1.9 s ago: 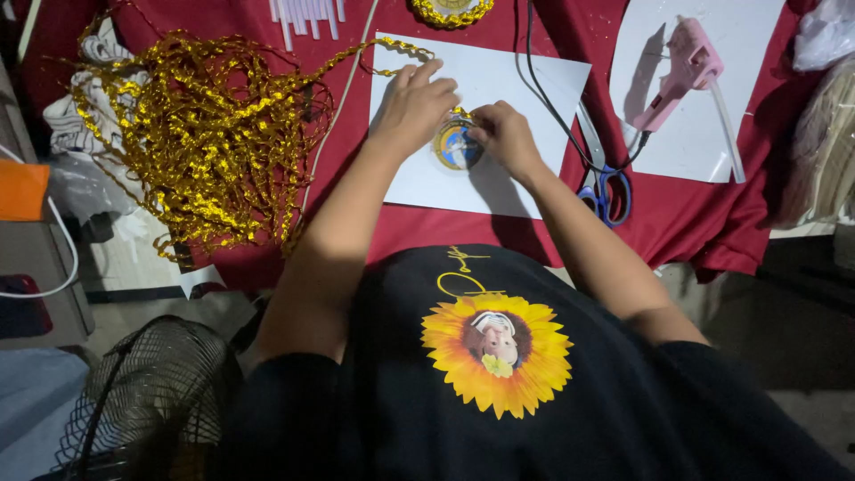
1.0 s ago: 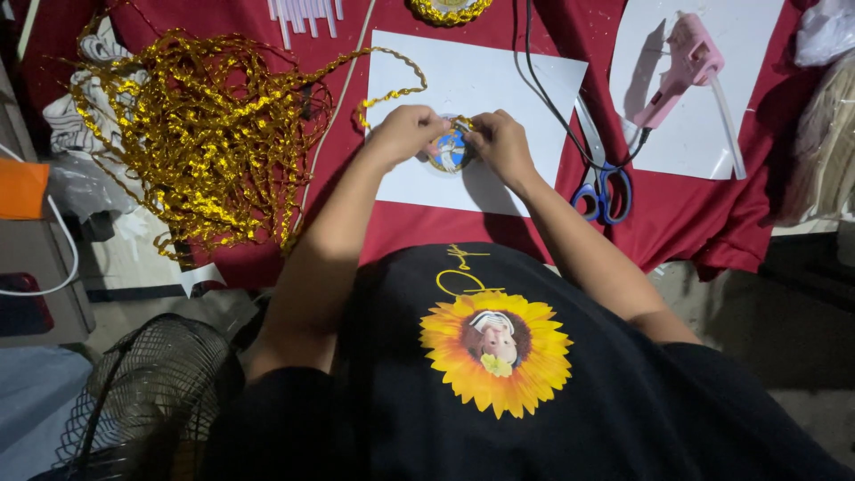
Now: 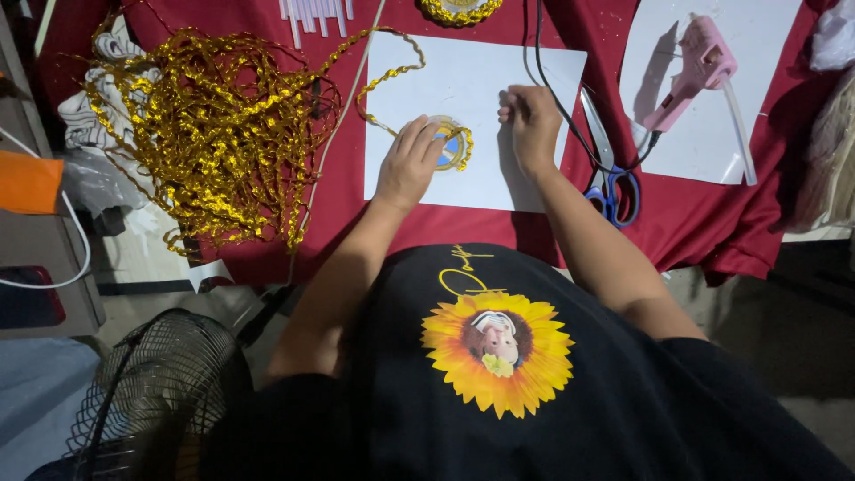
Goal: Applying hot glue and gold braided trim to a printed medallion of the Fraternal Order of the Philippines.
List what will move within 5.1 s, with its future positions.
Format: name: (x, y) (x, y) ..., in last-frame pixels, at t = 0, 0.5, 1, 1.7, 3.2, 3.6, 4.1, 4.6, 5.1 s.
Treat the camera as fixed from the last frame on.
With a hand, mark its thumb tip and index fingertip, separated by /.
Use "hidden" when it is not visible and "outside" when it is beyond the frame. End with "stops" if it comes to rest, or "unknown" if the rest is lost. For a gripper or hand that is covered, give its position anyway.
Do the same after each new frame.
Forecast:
pink hot glue gun: (700, 67) (700, 67) (700, 67) (700, 67) (531, 86) (508, 93) (504, 92) stops
gold braided trim: (378, 80) (385, 75) (385, 73) (389, 53) (389, 65) stops
left hand: (435, 151)/(439, 139) (434, 151)/(438, 140) (436, 149)/(439, 139) (438, 141)/(441, 135) (441, 153)/(456, 137) stops
right hand: (512, 99)/(510, 93) (522, 64)/(525, 58) (513, 63)/(515, 52) (678, 122)/(709, 105) (540, 96)/(539, 92) (514, 103)/(520, 101) (508, 106)/(523, 102) (509, 103)/(522, 103) (508, 98)/(523, 100)

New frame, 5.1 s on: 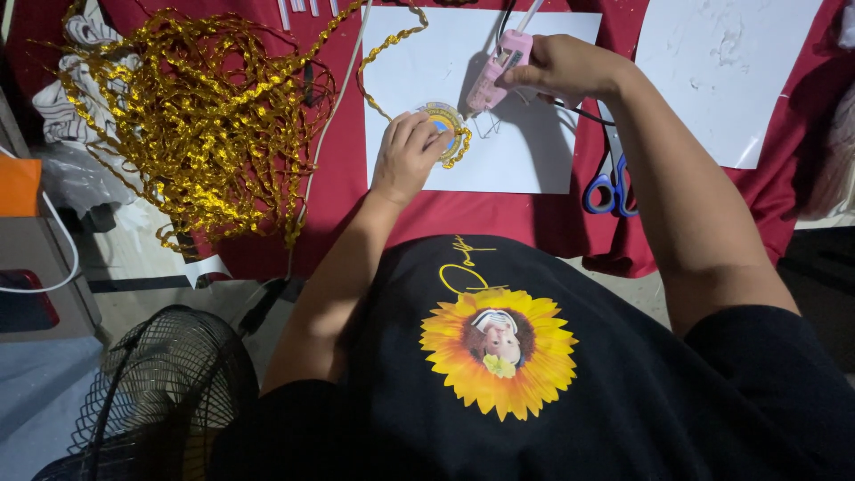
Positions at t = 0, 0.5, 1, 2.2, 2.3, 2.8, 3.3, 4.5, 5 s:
pink hot glue gun: (501, 68) (499, 63) (494, 58) (483, 52) (484, 52) (482, 56) (515, 28) (755, 80) (755, 80)
left hand: (437, 145)/(449, 131) (437, 144)/(449, 130) (437, 145)/(449, 130) (436, 146)/(448, 131) (437, 146)/(448, 131) (437, 146)/(447, 132) (436, 143)/(448, 129) (448, 119)/(449, 113) (442, 111)/(437, 111)
right hand: (506, 81)/(522, 82) (505, 74)/(514, 75) (500, 71)/(513, 70) (490, 61)/(499, 62) (491, 62)/(498, 62) (490, 64)/(499, 63) (531, 37)/(529, 48) (583, 153)/(583, 149) (471, 150)/(470, 118)

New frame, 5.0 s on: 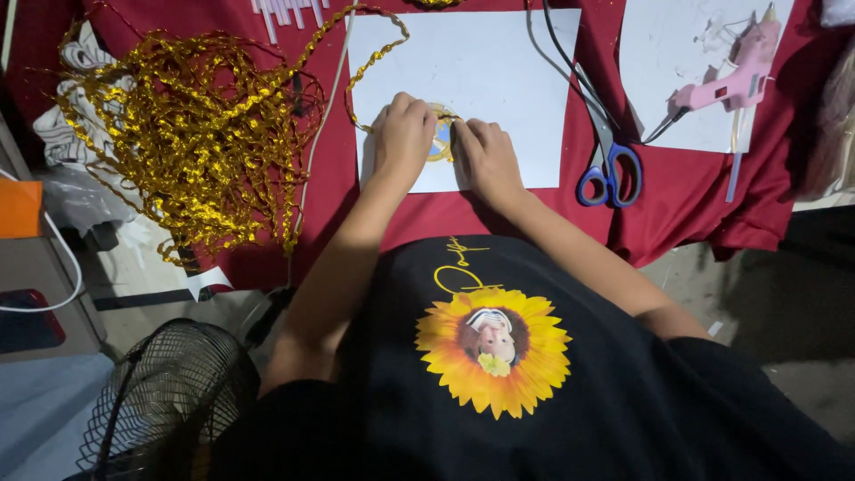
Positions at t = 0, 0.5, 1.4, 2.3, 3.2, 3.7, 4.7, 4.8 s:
left hand: (431, 115)/(426, 115) (435, 109)/(420, 115) (430, 94)/(427, 94) (423, 89)/(419, 89) (423, 100)/(415, 101) (417, 108)/(412, 109) stops
right hand: (461, 152)/(458, 121) (467, 146)/(458, 114) (463, 140)/(452, 106) (459, 136)/(451, 115) (462, 131)/(449, 107) (460, 125)/(457, 108) (449, 118)/(443, 109) (450, 116)/(442, 106)

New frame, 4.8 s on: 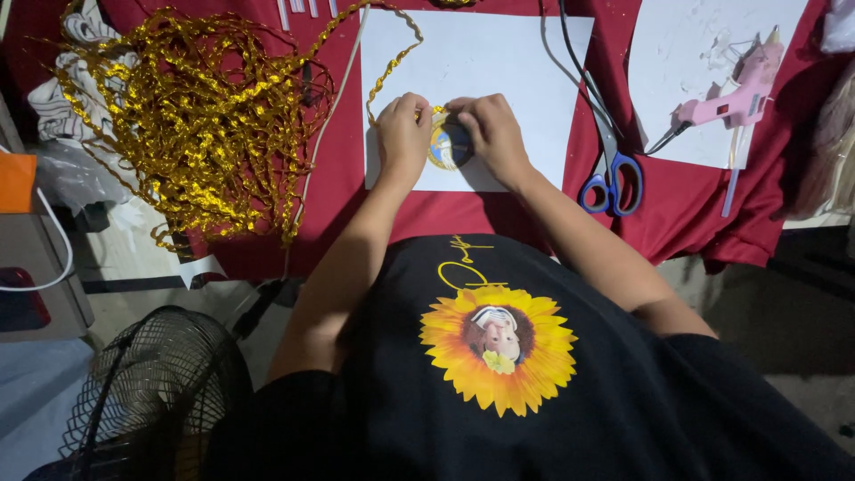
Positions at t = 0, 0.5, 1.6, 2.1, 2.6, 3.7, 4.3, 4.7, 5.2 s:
left hand: (426, 107)/(421, 108) (426, 109)/(423, 112) (429, 113)/(423, 112) (430, 113)/(424, 113) (433, 123)/(430, 109) (434, 133)/(436, 108) (431, 132)/(437, 111) (433, 134)/(439, 110) (426, 121)/(423, 121)
right hand: (461, 116)/(454, 106) (450, 128)/(448, 118) (455, 142)/(449, 132) (487, 95)/(483, 93) (504, 106)/(498, 93) (475, 136)/(451, 109) (490, 110)/(482, 92) (487, 102)/(491, 96) (487, 94)/(493, 99)

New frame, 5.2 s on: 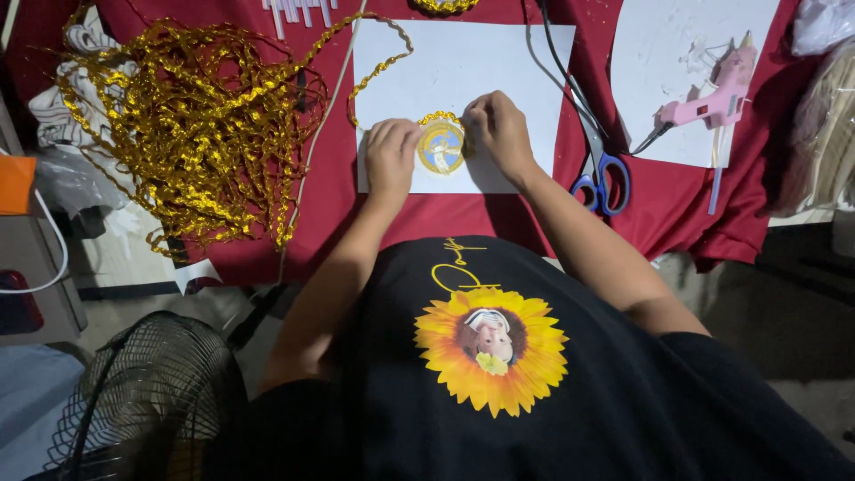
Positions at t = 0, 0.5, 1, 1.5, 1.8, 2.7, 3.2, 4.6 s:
round blue and gold printed medallion: (442, 146) (445, 145) (451, 134) (401, 133) (403, 136) (408, 139) (412, 142) (408, 121)
gold braided trim: (371, 75) (371, 69) (379, 69) (369, 69) (368, 69) (368, 72) (367, 69) (397, 73)
left hand: (417, 131)/(415, 131) (417, 171)/(405, 164) (430, 131)/(435, 126) (380, 127)/(387, 115) (381, 125)/(391, 116) (384, 126)/(393, 116) (387, 124)/(395, 118) (431, 148)/(433, 130)
right hand: (476, 106)/(482, 110) (488, 96)/(491, 99) (504, 88)/(502, 94) (440, 162)/(431, 130) (466, 122)/(471, 90) (498, 87)/(501, 89) (471, 109)/(470, 102) (477, 80)/(470, 79)

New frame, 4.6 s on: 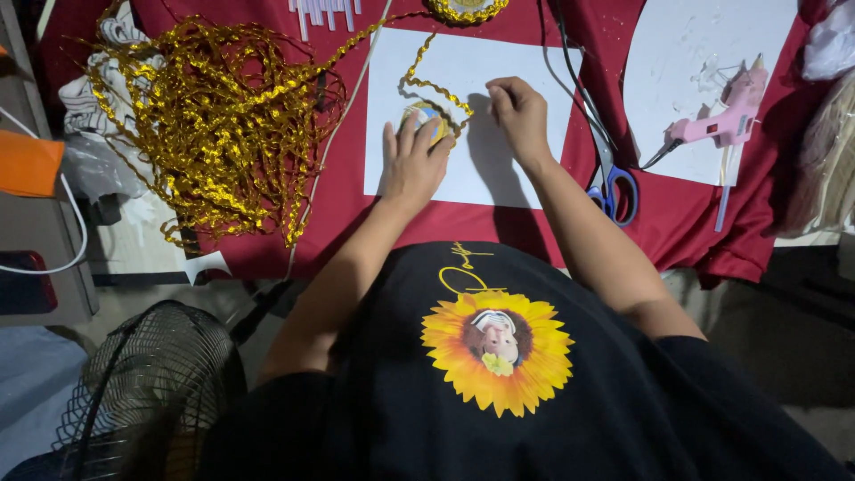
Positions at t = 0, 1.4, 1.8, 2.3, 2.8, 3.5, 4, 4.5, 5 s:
round blue and gold printed medallion: (425, 127) (435, 112) (443, 111) (441, 113) (462, 124) (475, 129) (479, 131) (475, 135) (473, 120)
pink hot glue gun: (729, 114) (729, 114) (729, 114) (729, 114) (734, 102) (790, 55) (683, 101) (566, 144) (511, 146)
gold braided trim: (417, 80) (421, 76) (406, 79) (412, 76) (430, 76) (451, 77) (453, 83) (465, 85) (468, 73)
left hand: (445, 155)/(448, 138) (445, 154)/(441, 128) (430, 146)/(421, 132) (434, 149)/(427, 128) (434, 148)/(435, 135) (440, 154)/(442, 149) (453, 151)/(452, 135) (453, 170)/(455, 151) (455, 142)/(448, 139)
right hand: (493, 90)/(486, 89) (469, 117)/(470, 113) (471, 122)/(475, 127) (678, 128)/(665, 125) (707, 99)/(707, 117) (765, 68)/(781, 61) (666, 136)/(679, 117) (569, 159)/(554, 166) (513, 164)/(512, 162)

